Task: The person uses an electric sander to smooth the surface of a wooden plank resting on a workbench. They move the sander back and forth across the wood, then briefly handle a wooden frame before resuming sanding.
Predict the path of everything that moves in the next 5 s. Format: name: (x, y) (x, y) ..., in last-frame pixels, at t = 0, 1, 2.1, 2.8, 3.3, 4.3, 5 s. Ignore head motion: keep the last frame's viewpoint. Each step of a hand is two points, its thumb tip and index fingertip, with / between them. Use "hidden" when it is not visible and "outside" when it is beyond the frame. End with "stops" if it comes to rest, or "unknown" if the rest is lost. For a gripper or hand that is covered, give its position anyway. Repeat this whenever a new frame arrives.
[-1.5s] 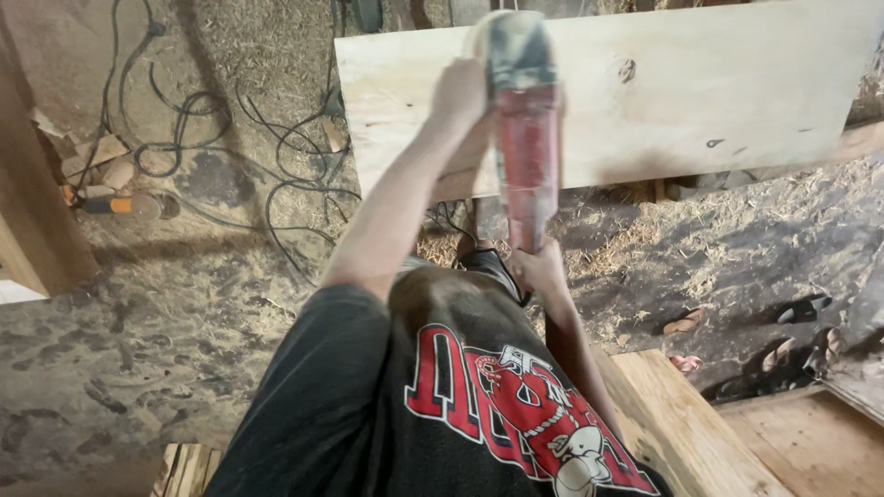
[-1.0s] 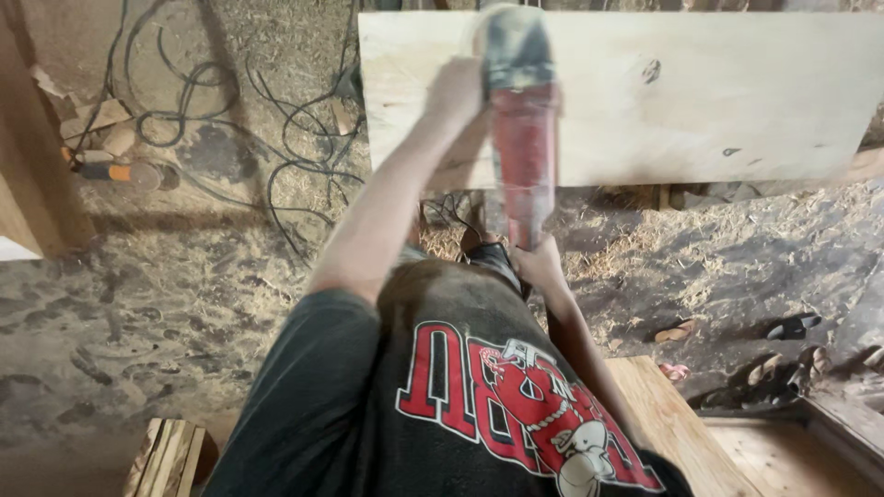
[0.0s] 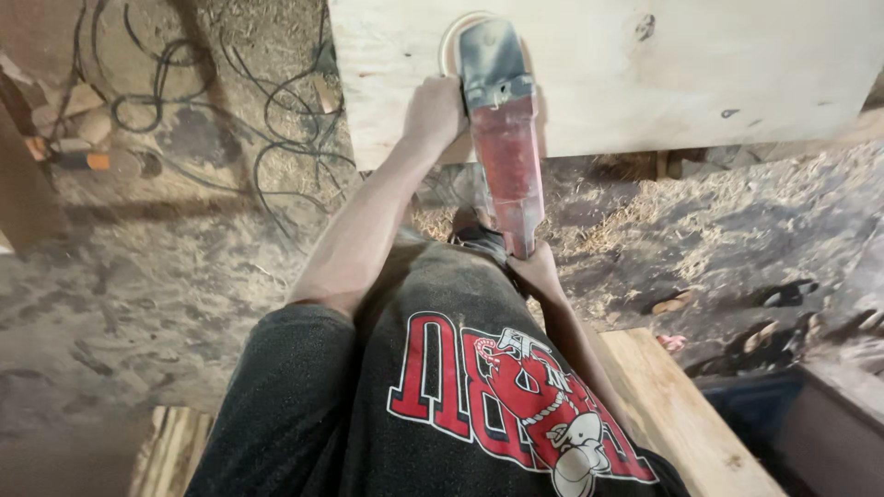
red electric disc sander: (503, 133) (427, 109) (471, 124) (476, 108) (469, 115) (435, 143) (485, 162)
left hand: (457, 97)/(454, 96) (381, 96)/(378, 84) (430, 111)/(423, 102) (423, 71)/(425, 69) (420, 81)/(420, 83) (430, 123)/(411, 114) (442, 130)/(441, 133)
right hand: (507, 256)/(511, 253) (484, 231)/(492, 221) (503, 249)/(511, 245) (501, 233)/(508, 231) (499, 239)/(503, 238) (481, 260)/(483, 247) (494, 272)/(505, 271)

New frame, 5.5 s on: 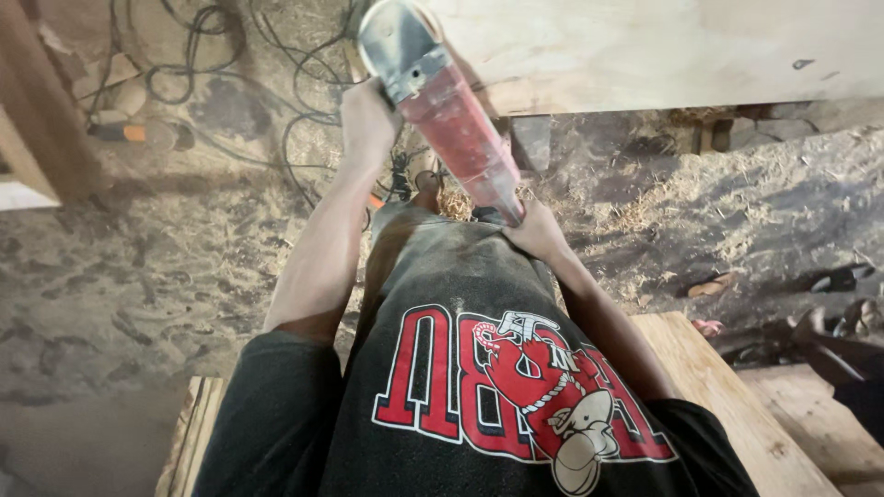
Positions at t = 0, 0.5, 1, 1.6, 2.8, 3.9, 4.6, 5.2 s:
red electric disc sander: (445, 113) (430, 127) (469, 125) (483, 83) (420, 72) (416, 70) (485, 132) (531, 99)
left hand: (392, 99)/(391, 88) (387, 111)/(385, 101) (426, 107)/(426, 101) (421, 45)/(430, 53) (383, 55)/(369, 50) (379, 44)/(368, 39) (462, 86)/(461, 83) (485, 43)/(485, 44)
right hand: (504, 228)/(514, 220) (505, 235)/(512, 219) (516, 241)/(522, 233) (504, 215)/(512, 214) (484, 206)/(493, 199) (486, 200)/(494, 179) (484, 247)/(488, 242) (509, 224)/(511, 230)

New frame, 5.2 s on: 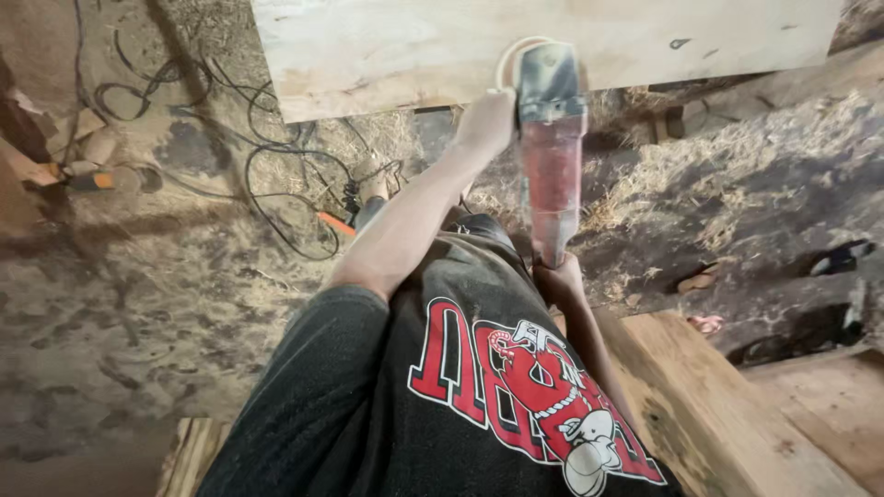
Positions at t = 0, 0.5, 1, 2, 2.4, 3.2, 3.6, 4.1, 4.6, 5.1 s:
red electric disc sander: (551, 149) (525, 149) (475, 148) (538, 156) (580, 145) (427, 141) (448, 147) (555, 146) (476, 126) (456, 129)
left hand: (509, 106)/(509, 106) (481, 118)/(479, 120) (425, 131)/(427, 128) (500, 124)/(498, 122) (533, 101)/(534, 102) (376, 136)/(376, 124) (405, 135)/(404, 127) (515, 110)/(513, 110) (428, 108)/(429, 104) (405, 117)/(406, 112)
right hand: (536, 261)/(537, 266) (529, 256)/(534, 261) (518, 256)/(525, 257) (545, 267)/(552, 267) (561, 261)/(561, 264) (496, 241)/(501, 223) (509, 252)/(518, 244) (551, 260)/(551, 260) (511, 241)/(524, 229) (510, 244)/(515, 242)

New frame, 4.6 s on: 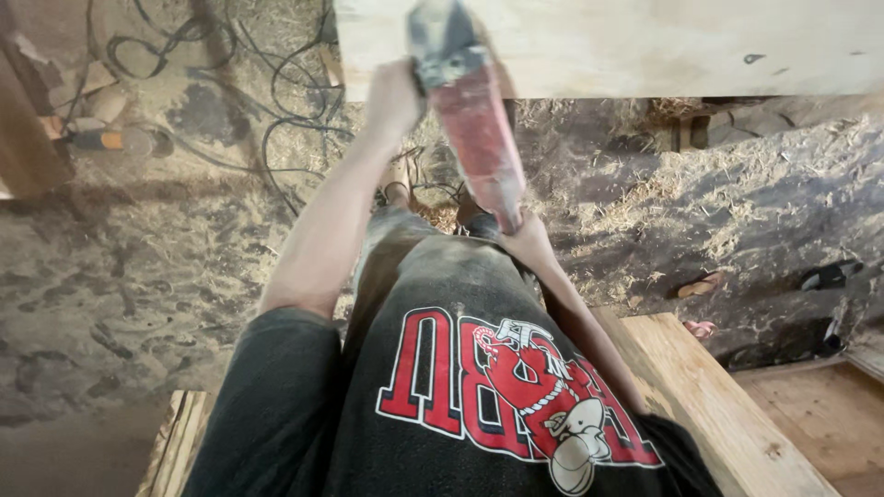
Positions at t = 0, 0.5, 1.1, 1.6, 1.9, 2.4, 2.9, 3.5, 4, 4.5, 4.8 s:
red electric disc sander: (468, 110) (447, 111) (558, 136) (512, 142) (480, 134) (409, 153) (516, 172) (442, 149) (459, 166) (583, 171) (630, 162)
left hand: (419, 87)/(420, 83) (394, 95)/(395, 89) (525, 96)/(517, 92) (474, 116)/(469, 106) (433, 116)/(433, 106) (367, 145)/(364, 132) (475, 151)/(471, 149) (392, 136)/(395, 133) (414, 158)/(416, 144) (550, 130)/(548, 126) (598, 106)/(597, 103)
right hand: (497, 233)/(511, 221) (496, 235)/(501, 234) (541, 243)/(540, 256) (516, 255)/(529, 260) (506, 249)/(517, 245) (478, 254)/(492, 243) (529, 276)/(538, 284) (493, 253)/(505, 253) (511, 272)/(516, 258) (561, 278)/(562, 284) (581, 265)/(582, 279)

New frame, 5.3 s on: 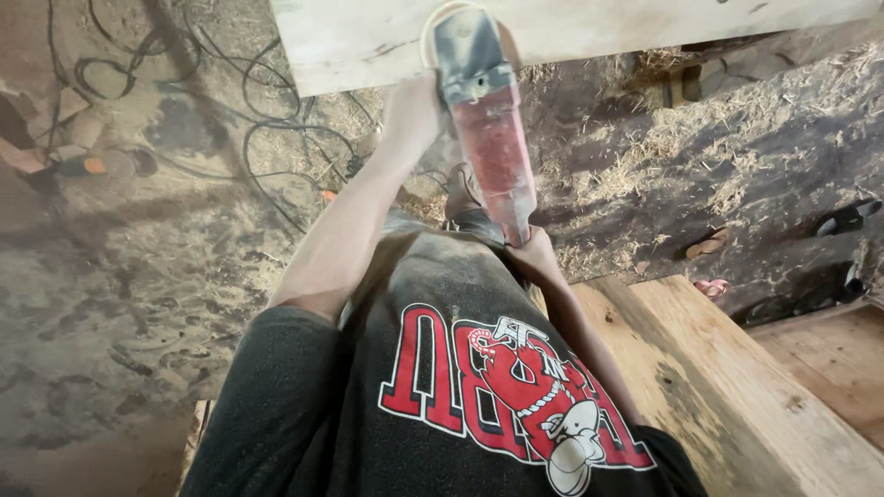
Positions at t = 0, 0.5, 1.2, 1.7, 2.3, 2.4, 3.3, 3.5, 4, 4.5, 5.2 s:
red electric disc sander: (488, 127) (451, 132) (594, 127) (614, 119) (475, 120) (466, 116) (657, 32) (716, 12) outside outside outside
left hand: (440, 95)/(439, 88) (413, 107)/(406, 101) (559, 88)/(555, 91) (595, 51)/(590, 51) (437, 100)/(422, 94) (422, 93)/(412, 86) outside outside outside outside outside
right hand: (503, 241)/(512, 241) (497, 238)/(505, 217) (580, 251)/(580, 248) (580, 241)/(582, 236) (523, 220)/(537, 208) (521, 212)/(534, 195) (607, 177)/(638, 137) (631, 167)/(629, 141) (702, 145)/(694, 144) (688, 128)/(681, 121) (667, 80)/(666, 86)

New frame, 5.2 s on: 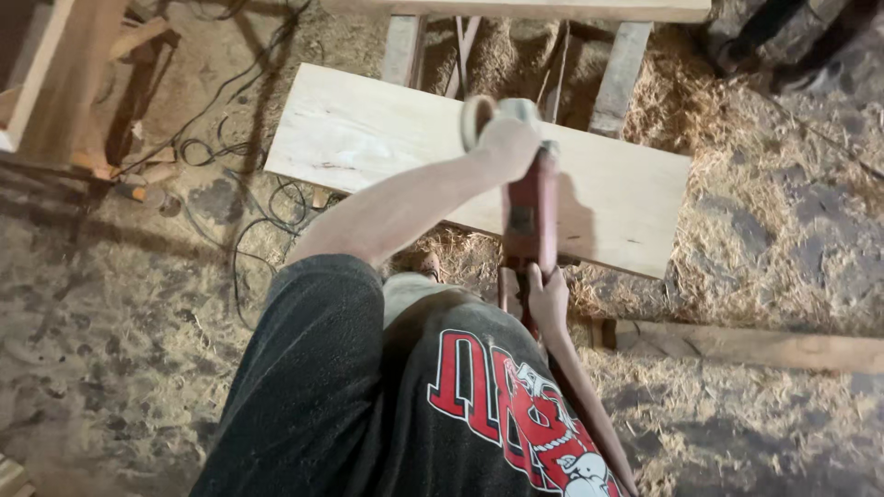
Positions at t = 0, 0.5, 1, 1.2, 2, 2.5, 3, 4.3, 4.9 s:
red electric disc sander: (529, 204) (454, 196) (427, 205) (427, 215) (426, 218) (421, 202) (479, 219) (535, 468) (532, 428)
left hand: (509, 150)/(516, 132) (446, 135)/(442, 132) (421, 134)/(416, 132) (419, 137)/(413, 136) (407, 139)/(402, 138) (397, 130)/(392, 130) (482, 152)/(478, 149) (544, 393)/(549, 385) (508, 366)/(517, 353)
right hand: (534, 264)/(537, 272) (485, 227)/(472, 245) (453, 216)/(426, 241) (452, 219)/(423, 239) (454, 222)/(434, 246) (459, 241)/(439, 252) (510, 280)/(497, 289) outside (520, 485)/(522, 475)

